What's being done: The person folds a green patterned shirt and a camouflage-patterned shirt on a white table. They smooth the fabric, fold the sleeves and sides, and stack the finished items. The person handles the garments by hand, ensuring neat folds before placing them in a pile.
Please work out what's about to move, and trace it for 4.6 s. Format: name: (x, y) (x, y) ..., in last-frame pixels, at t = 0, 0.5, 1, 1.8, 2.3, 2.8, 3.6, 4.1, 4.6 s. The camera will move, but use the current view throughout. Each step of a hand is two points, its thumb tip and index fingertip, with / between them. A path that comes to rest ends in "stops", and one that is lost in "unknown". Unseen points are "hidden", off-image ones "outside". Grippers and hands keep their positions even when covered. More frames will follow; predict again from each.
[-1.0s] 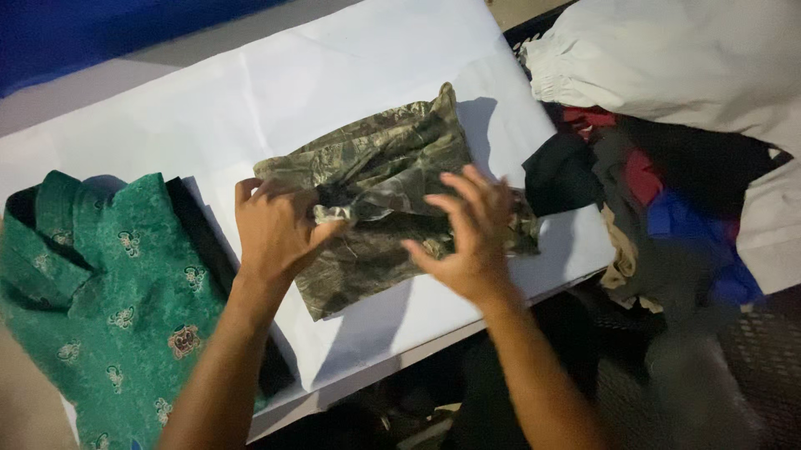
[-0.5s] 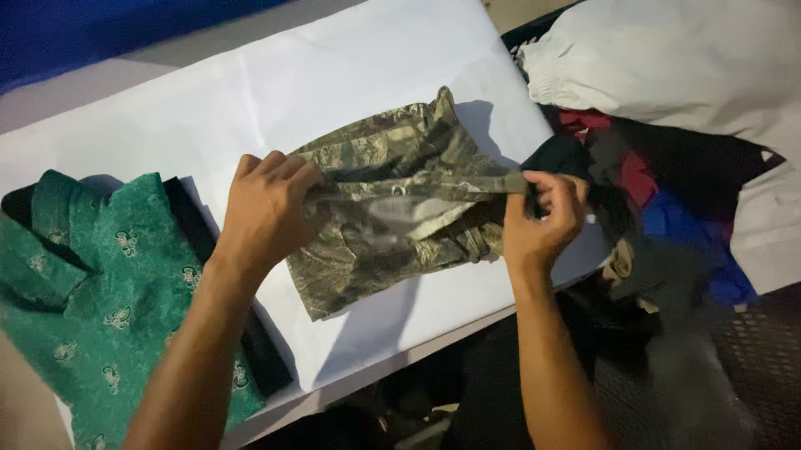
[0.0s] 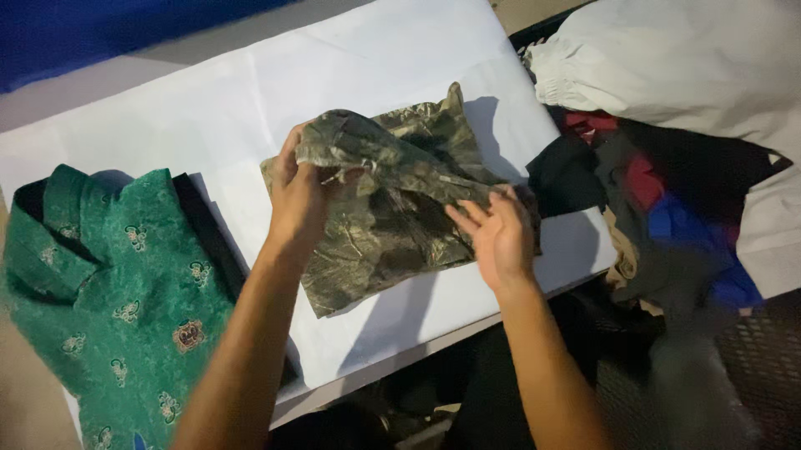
left hand: (320, 150)/(330, 124) (292, 157)/(310, 148) (353, 177)/(363, 155) (490, 181)/(483, 136) (493, 253)/(502, 180) (498, 230)/(495, 206) (498, 246)/(497, 199) (490, 223)/(491, 195) (508, 239)/(496, 203)
right hand: (493, 194)/(489, 193) (454, 216)/(456, 194) (496, 197)/(513, 171) (520, 212)/(530, 213) (518, 217)/(522, 195) (511, 232)/(515, 213) (507, 229)/(530, 227) (511, 234)/(513, 226) (515, 219)/(533, 222)

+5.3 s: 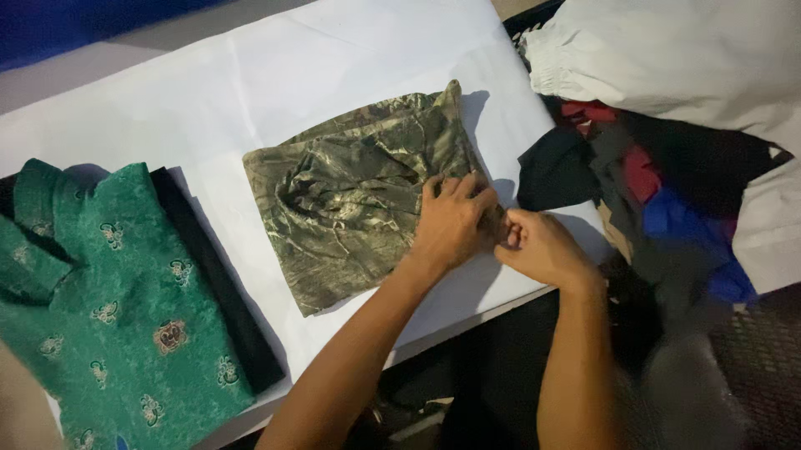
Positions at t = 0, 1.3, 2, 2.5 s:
left hand: (492, 222)/(495, 200) (357, 167)/(342, 137) (300, 220)/(276, 207) (314, 214)/(301, 210)
right hand: (501, 252)/(516, 242) (473, 231)/(508, 217) (472, 224)/(500, 223) (444, 147)/(470, 141)

